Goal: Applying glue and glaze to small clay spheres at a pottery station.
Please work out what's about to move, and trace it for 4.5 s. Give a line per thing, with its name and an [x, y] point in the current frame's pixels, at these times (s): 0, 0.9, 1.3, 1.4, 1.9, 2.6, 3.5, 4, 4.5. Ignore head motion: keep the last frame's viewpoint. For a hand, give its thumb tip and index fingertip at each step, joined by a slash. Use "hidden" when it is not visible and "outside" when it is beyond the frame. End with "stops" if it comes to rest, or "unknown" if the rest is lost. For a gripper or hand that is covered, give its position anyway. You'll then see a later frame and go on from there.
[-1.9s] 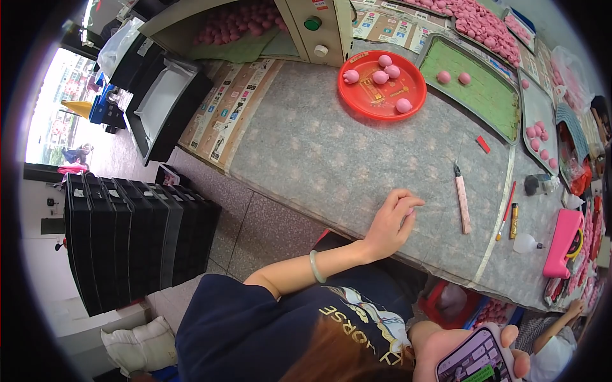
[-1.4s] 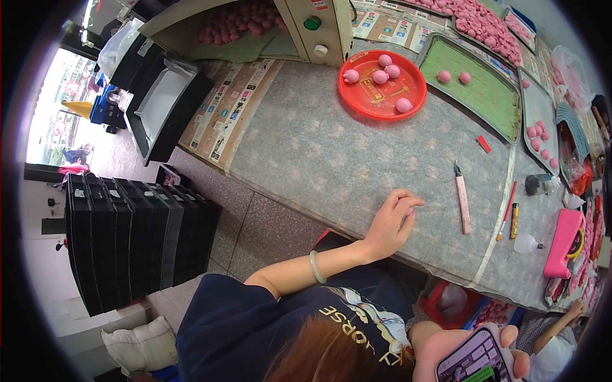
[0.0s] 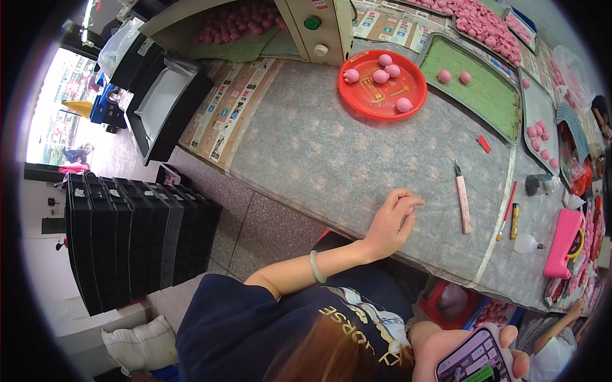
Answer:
smartphone: [474, 359] [473, 365] [476, 360] [492, 350] [438, 173] [437, 167] stops
pink clay sphere: [409, 212] [408, 210] [369, 180] [351, 170] [342, 165] [350, 168] [366, 182] stops
left hand: [412, 213]/[420, 204] [411, 214]/[419, 204] [375, 183]/[379, 171] [359, 173]/[361, 160] [351, 166]/[353, 154] [359, 170]/[362, 158] [372, 184]/[379, 174] unknown
right hand: [501, 367]/[521, 375] [513, 374]/[520, 366] [506, 347]/[526, 360] [483, 368]/[524, 343] [459, 170]/[445, 164] [457, 162]/[456, 156] [449, 218]/[445, 203] [447, 211]/[443, 197] [443, 208]/[437, 194]

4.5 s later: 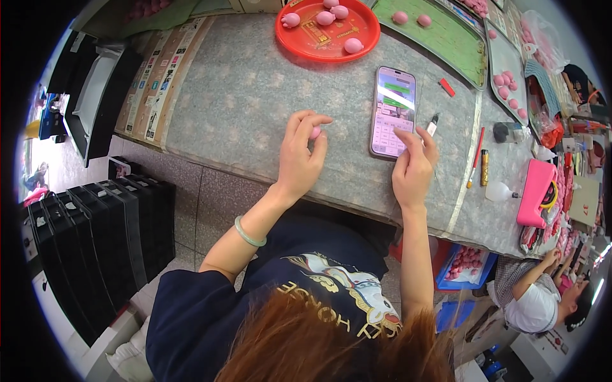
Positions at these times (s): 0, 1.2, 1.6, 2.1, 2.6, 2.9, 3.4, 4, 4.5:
right hand: [406, 156]/[398, 140] [407, 142]/[398, 125] [411, 154]/[402, 137] [412, 155]/[403, 141] [412, 153]/[404, 137] [413, 156]/[405, 142] [407, 157]/[397, 143] [412, 154]/[403, 140] [403, 140]/[392, 123]

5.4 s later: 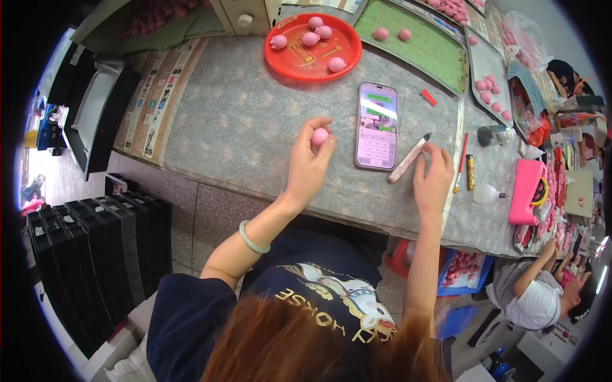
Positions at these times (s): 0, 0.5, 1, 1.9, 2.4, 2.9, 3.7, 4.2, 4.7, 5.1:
smartphone: [377, 126] [373, 124] [405, 146] [464, 311] [464, 322] [463, 322] [445, 312] [393, 301] [391, 305] [393, 293]
pink clay sphere: [319, 137] [329, 121] [332, 123] [337, 146] [338, 147] [338, 148] [341, 149] [350, 145] stops
left hand: [332, 139]/[330, 122] [341, 117]/[340, 109] [349, 123]/[347, 108] [349, 147]/[348, 136] [350, 151]/[349, 137] [346, 153]/[349, 138] [348, 152]/[351, 138] [354, 149]/[357, 136] stops
right hand: [426, 158]/[429, 144] [404, 114]/[386, 113] [442, 159]/[397, 132] [483, 347]/[503, 312] [482, 365]/[511, 370] [479, 367]/[511, 362] [484, 353]/[520, 327] [475, 305]/[504, 247] [461, 305]/[485, 227] [458, 310]/[477, 214]

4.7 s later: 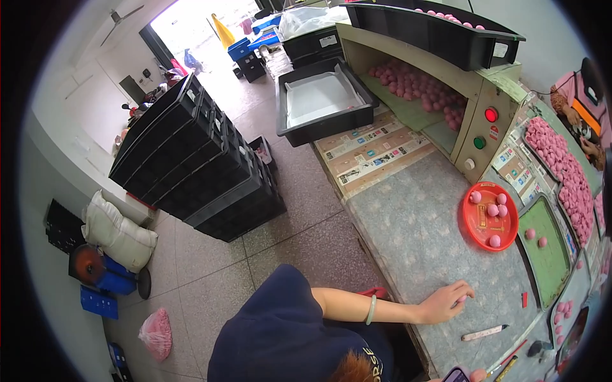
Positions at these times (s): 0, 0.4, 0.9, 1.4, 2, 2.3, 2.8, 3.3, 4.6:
smartphone: [455, 376] [464, 369] [490, 302] [488, 293] stops
pink clay sphere: [461, 298] [462, 299] [446, 276] stops
left hand: [461, 303]/[470, 297] [462, 305]/[470, 297] [449, 282]/[457, 274] stops
right hand: outside/[511, 367] outside/[513, 358] [505, 311]/[497, 296] [506, 307]/[505, 302] [473, 335]/[479, 321] [478, 330]/[482, 316] [479, 328]/[482, 316] [478, 317]/[481, 303] [483, 328]/[487, 315]

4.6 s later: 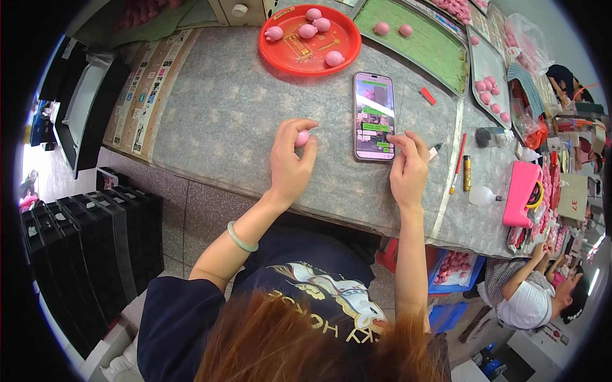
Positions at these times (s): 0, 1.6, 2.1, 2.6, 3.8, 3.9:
pink clay sphere: [302, 138] [338, 172] [374, 201] [379, 206] [331, 130] [330, 131]
left hand: [310, 140]/[314, 125] [348, 189]/[347, 151] [371, 217]/[376, 190] [370, 220]/[382, 190] [341, 136]/[343, 125] [341, 137]/[343, 126]
right hand: [402, 154]/[394, 139] [445, 370]/[420, 374] [380, 215]/[381, 190] [387, 216]/[386, 190] [393, 110]/[377, 105] [393, 111]/[376, 106]

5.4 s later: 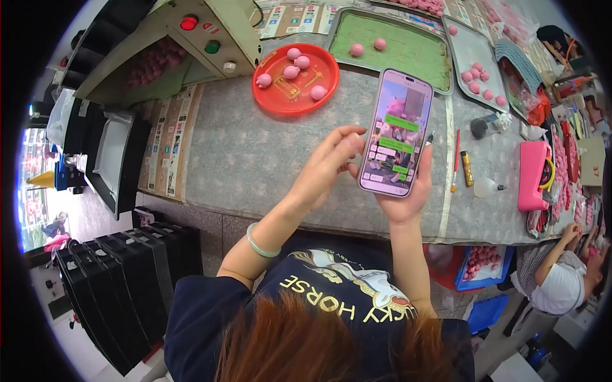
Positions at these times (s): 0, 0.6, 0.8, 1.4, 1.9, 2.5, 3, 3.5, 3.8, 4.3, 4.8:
smartphone: [396, 133] [402, 125] [441, 141] [483, 284] [478, 296] [476, 302] [476, 300] [478, 298] [480, 296] [473, 301] [473, 302]
left hand: [355, 142]/[362, 132] [381, 171]/[371, 137] [376, 165]/[371, 143] [376, 188]/[377, 168] [364, 185]/[375, 166] [363, 186]/[374, 169] stops
right hand: [434, 147]/[385, 126] [441, 145]/[402, 123] [480, 188]/[440, 134] [495, 343]/[551, 307] [498, 360]/[555, 330] [481, 379]/[545, 357] [485, 373]/[545, 356] [492, 367]/[541, 343] [496, 357]/[552, 342] [482, 377]/[543, 354] [489, 351]/[532, 373]

